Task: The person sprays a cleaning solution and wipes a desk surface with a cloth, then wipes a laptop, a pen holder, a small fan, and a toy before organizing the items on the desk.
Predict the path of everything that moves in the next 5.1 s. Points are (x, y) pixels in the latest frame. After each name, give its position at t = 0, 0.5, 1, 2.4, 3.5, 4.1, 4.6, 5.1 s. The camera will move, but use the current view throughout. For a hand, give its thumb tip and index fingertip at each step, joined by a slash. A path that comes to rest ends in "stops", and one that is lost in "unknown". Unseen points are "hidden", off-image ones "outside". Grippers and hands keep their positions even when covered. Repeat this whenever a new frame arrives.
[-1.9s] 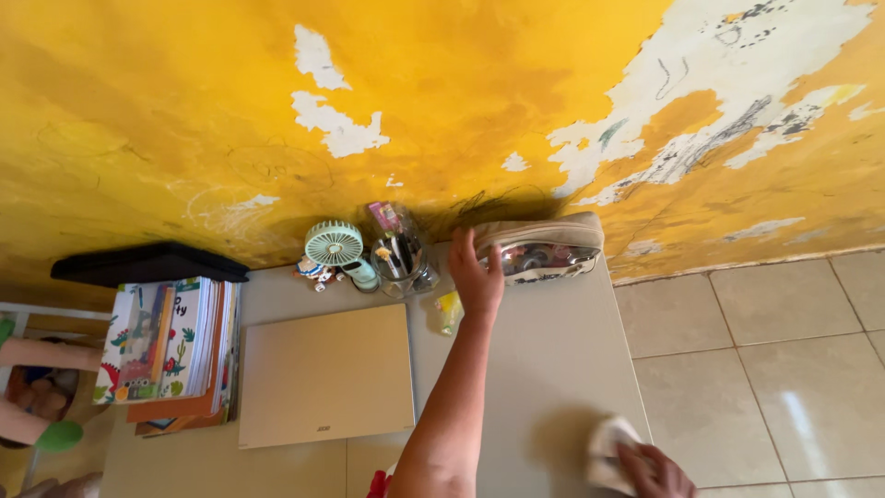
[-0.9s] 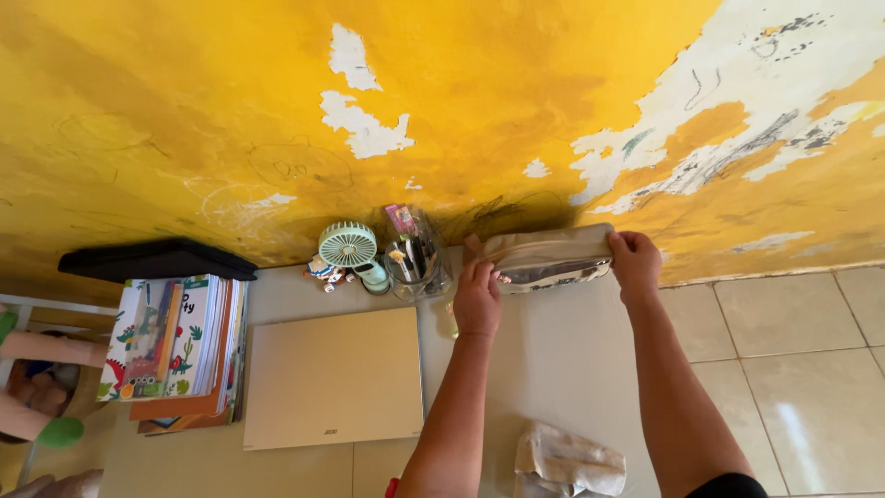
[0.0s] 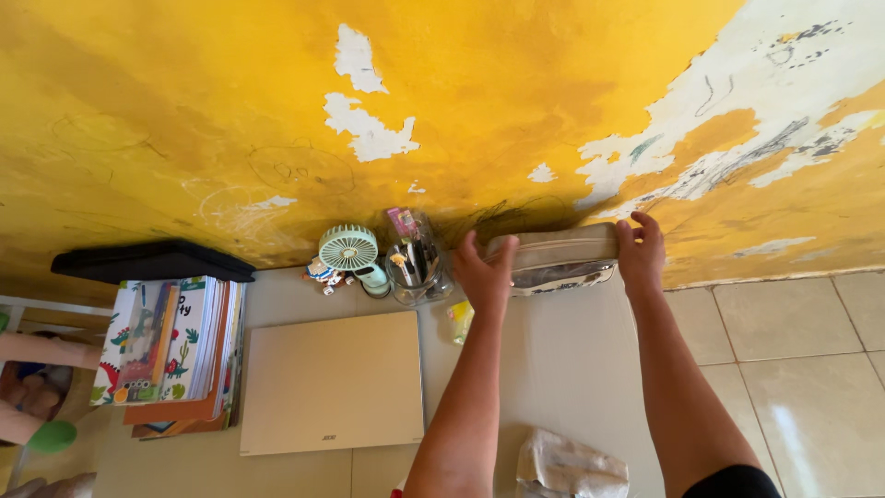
beige cleaning cloth: (571, 468) (550, 475) (544, 326) (543, 480) (463, 336) outside (482, 491) (599, 445)
left hand: (504, 241)/(471, 237) (517, 329)/(490, 316) outside outside/(408, 477) outside outside outside outside
right hand: (620, 223)/(634, 213) outside/(538, 447) (569, 332)/(547, 317) (571, 462)/(546, 458) (477, 331)/(457, 318) (543, 472)/(521, 462) (511, 496)/(500, 468) (595, 473)/(601, 433)

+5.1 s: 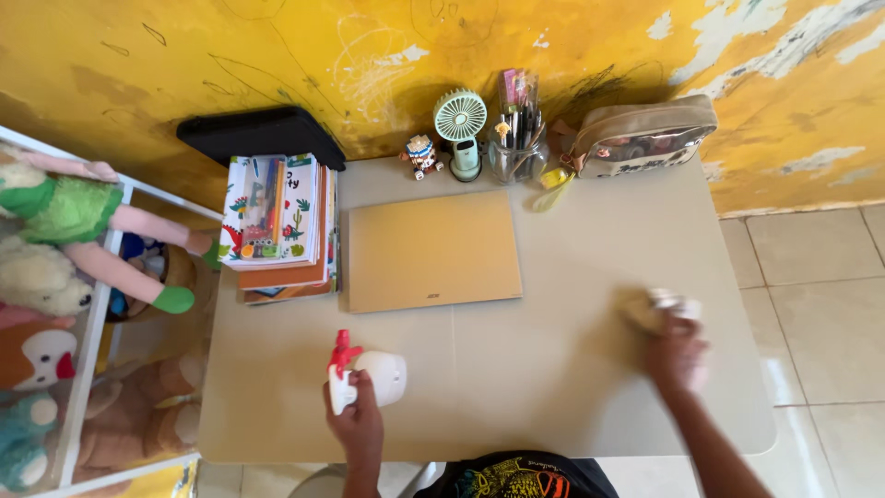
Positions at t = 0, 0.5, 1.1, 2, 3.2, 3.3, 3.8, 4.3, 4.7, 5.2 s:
beige cleaning cloth: (665, 317) (504, 365) (449, 384) (558, 357) (474, 381) (453, 392) (467, 388) stops
white spray bottle with red nozzle: (366, 376) (312, 370) stops
silver Acer laptop: (433, 250) (433, 250) (433, 250) (433, 250) (433, 250) (433, 250) (435, 258) (453, 264) (607, 294) (638, 298)
left hand: (364, 374)/(358, 377) (310, 366)/(302, 369) (358, 392)/(318, 382) (445, 390)/(433, 357) (431, 380)/(425, 353) (415, 363)/(402, 340) (370, 288)/(365, 295) (369, 296)/(370, 304) (505, 322)/(504, 325) (545, 324)/(540, 327)
right hand: (658, 345)/(665, 311) (535, 374)/(528, 358) (492, 393)/(486, 372) (587, 375)/(587, 360) (497, 409)/(505, 380) (472, 432)/(480, 381) (519, 264)/(535, 264) (537, 270)/(544, 279) (719, 292)/(717, 310) (745, 294)/(740, 315)

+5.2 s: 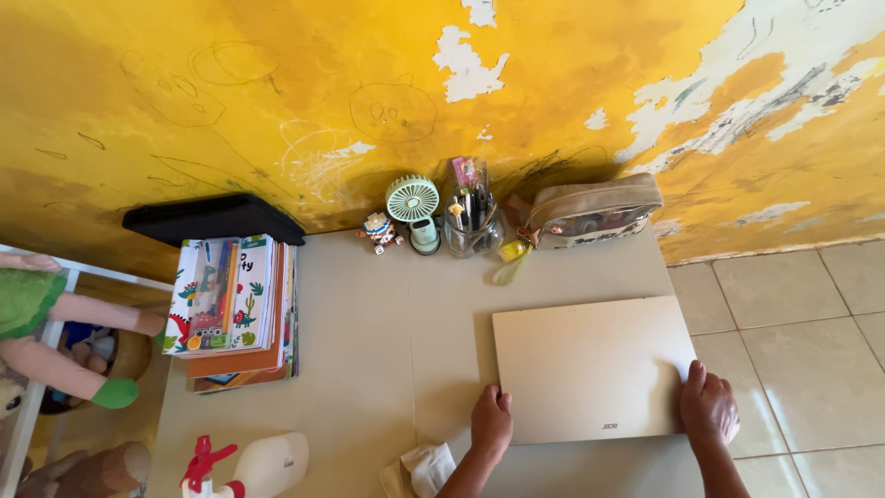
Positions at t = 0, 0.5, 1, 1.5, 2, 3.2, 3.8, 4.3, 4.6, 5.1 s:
beige cleaning cloth: (419, 473) (419, 473) (419, 473) (419, 473) (419, 473) (419, 473) (460, 475) (425, 486) (425, 488) (420, 491)
white spray bottle with red nozzle: (259, 468) (259, 468) (259, 468) (259, 468) (259, 468) (259, 468) (258, 479) outside outside outside
silver Acer laptop: (595, 369) (598, 371) (601, 370) (605, 372) (613, 377) stops
glass mug pen holder with pens: (472, 221) (472, 221) (472, 221) (472, 221) (481, 222) (374, 388) stops
left hand: (507, 393)/(503, 395) (508, 391)/(502, 392) (510, 396)/(502, 390) (514, 409)/(505, 390) (448, 392)/(445, 377) (372, 452)/(363, 434) (275, 461)/(254, 440) outside outside outside
right hand: (698, 361)/(697, 378) (698, 357)/(698, 375) (695, 358)/(705, 373) (586, 306)/(598, 286) (481, 254)/(483, 238) (402, 429)/(393, 401) (463, 472)/(476, 443) (440, 476)/(425, 457) (441, 477)/(426, 458) (435, 481)/(422, 461)

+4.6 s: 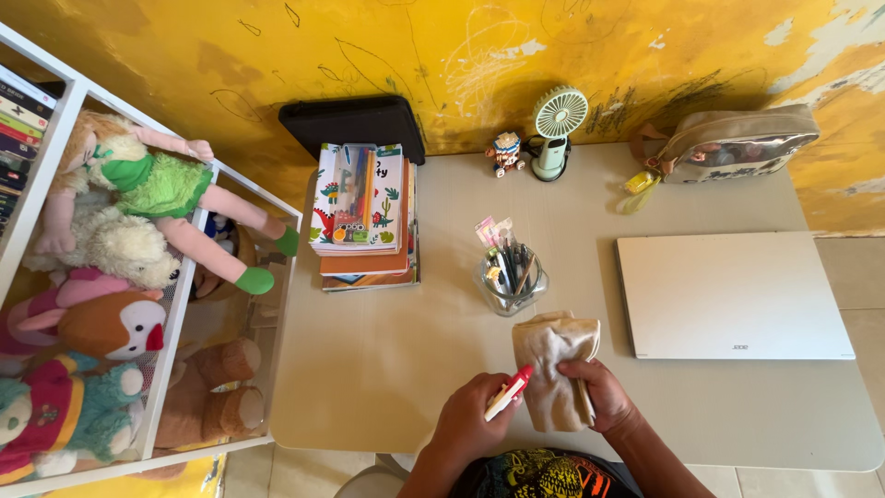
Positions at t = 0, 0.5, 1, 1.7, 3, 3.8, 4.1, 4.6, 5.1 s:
beige cleaning cloth: (556, 371) (548, 375) (561, 301) (544, 281) (572, 294) (592, 349) (582, 398) (610, 393) (613, 331)
white spray bottle with red nozzle: (503, 400) (501, 399) (401, 342) (385, 346) (394, 339) stops
glass mug pen holder with pens: (512, 277) (512, 277) (512, 277) (512, 277) (520, 324) (527, 341) (515, 325) (520, 340) (552, 370)
left hand: (519, 398)/(514, 388) (512, 402)/(506, 386) (412, 331)/(400, 315) (403, 351)/(366, 336) (512, 357)/(493, 355) (511, 380)/(499, 369) (509, 373)/(486, 361) (496, 388)/(477, 375) (511, 423)/(494, 405)
right hand: (564, 368)/(544, 354) (556, 371)/(538, 357) (559, 328)/(573, 302) (549, 311)/(557, 286) (574, 306)/(566, 282) (565, 367)/(580, 326) (576, 446)/(572, 411) (581, 429)/(604, 397) (617, 325)/(592, 303)

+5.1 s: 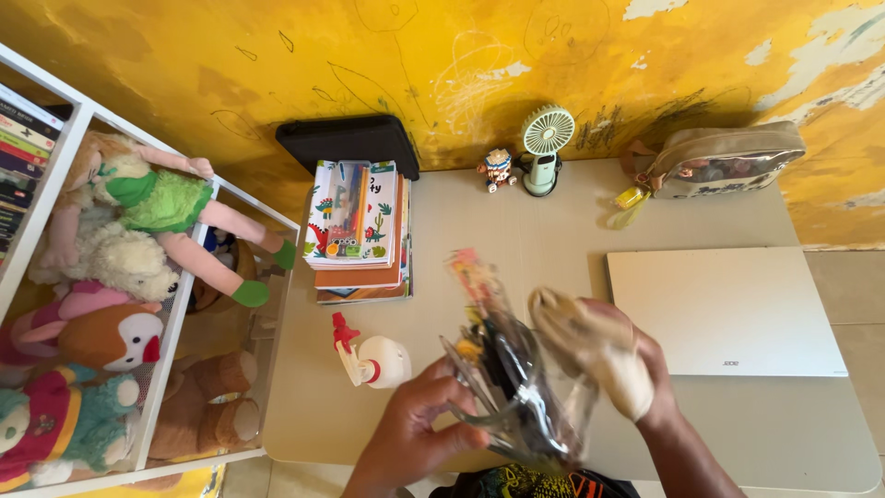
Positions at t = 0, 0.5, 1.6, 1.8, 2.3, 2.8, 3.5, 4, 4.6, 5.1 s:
beige cleaning cloth: (592, 350) (583, 332) (575, 358) (588, 340) (601, 342) (585, 325) (589, 323) (572, 330) (547, 393) (584, 383)
glass mug pen holder with pens: (523, 390) (538, 378) (521, 348) (507, 343) (510, 349) (512, 349) (511, 343) (495, 332) (485, 318) (475, 325)
left hand: (486, 440)/(471, 422) (514, 436)/(485, 416) (521, 400)/(494, 385) (514, 393)/(484, 384) (503, 401)/(472, 388) (519, 401)/(485, 388) (526, 398)/(497, 380) (499, 378)/(469, 370) (487, 365)/(469, 352) (474, 368)/(458, 363)
right hand: (599, 343)/(576, 321) (575, 353)/(538, 356) (585, 377)/(566, 330) (593, 367)/(584, 330) (598, 382)/(628, 323) (542, 428)/(592, 325) (576, 381)/(595, 327) (612, 361)/(607, 341) (523, 443)/(504, 416) (566, 426)/(579, 386)

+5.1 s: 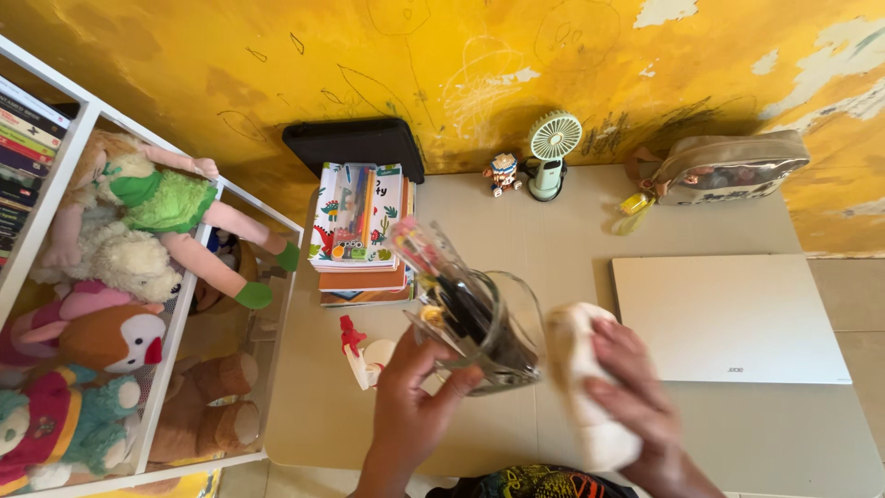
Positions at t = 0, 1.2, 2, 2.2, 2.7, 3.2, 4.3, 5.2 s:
beige cleaning cloth: (589, 386) hidden (594, 335) (605, 328) (615, 390) (599, 317) (581, 324) (556, 396)
glass mug pen holder with pens: (478, 329) (551, 392) (516, 343) (523, 344) (515, 352) (517, 349) (531, 365) (499, 319)
left hand: (479, 371)/(464, 366) (487, 457)/(476, 315) (524, 401)/(471, 286) (539, 401)/(470, 286) (527, 410)/(472, 290) (518, 380)/(484, 289) (525, 426)/(506, 289) (509, 362)/(463, 270)
right hand: (572, 429)/(585, 389) (578, 337)/(520, 340) (595, 333)/(561, 315) (606, 352)/(582, 327) (612, 392)/(611, 345) (593, 341)/(577, 298) (559, 327)/(525, 323) (530, 446)/(546, 400)

